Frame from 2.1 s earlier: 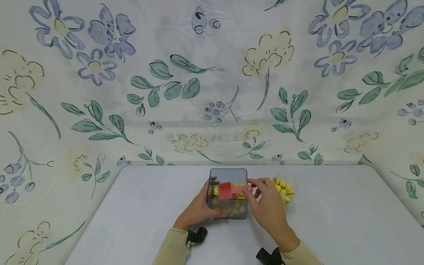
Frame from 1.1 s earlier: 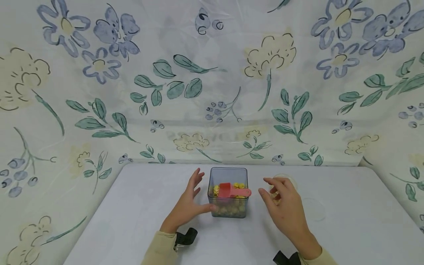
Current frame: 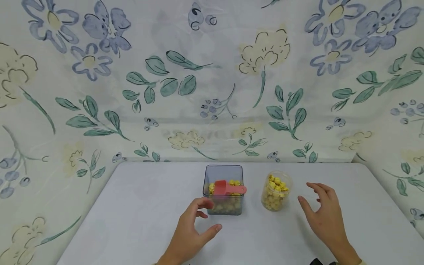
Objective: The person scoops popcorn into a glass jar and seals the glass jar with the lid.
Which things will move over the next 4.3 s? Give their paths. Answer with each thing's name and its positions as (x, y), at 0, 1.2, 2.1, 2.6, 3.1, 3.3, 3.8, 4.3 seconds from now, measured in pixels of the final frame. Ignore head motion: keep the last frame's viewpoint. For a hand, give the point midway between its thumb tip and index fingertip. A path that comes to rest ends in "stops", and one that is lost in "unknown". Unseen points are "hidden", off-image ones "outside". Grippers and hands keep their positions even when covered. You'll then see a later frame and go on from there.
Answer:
transparent round jar lid: (310, 205) (310, 205) (310, 205) (303, 202) (304, 199) (304, 193) (302, 179) (301, 169)
left hand: (207, 209) (259, 197) (263, 189) stops
right hand: (291, 190) (287, 197) (289, 200) (288, 201) (289, 196) (289, 191) (288, 174) (286, 163)

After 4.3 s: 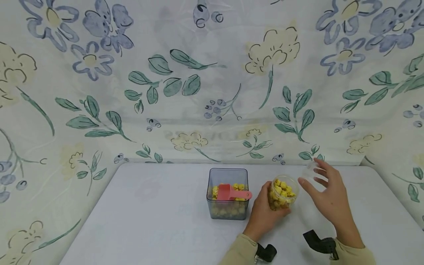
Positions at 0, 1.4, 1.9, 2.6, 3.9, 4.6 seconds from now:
transparent round jar lid: (313, 174) (289, 180) (288, 185) stops
right hand: (294, 167) (276, 176) (274, 180) (273, 184) (273, 181) (274, 179)

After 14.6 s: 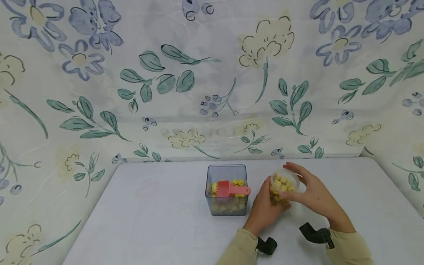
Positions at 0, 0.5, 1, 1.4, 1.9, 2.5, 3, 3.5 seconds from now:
left hand: (271, 187) (271, 187) (270, 186) (271, 186) (272, 186) (272, 186) (271, 187) (266, 199)

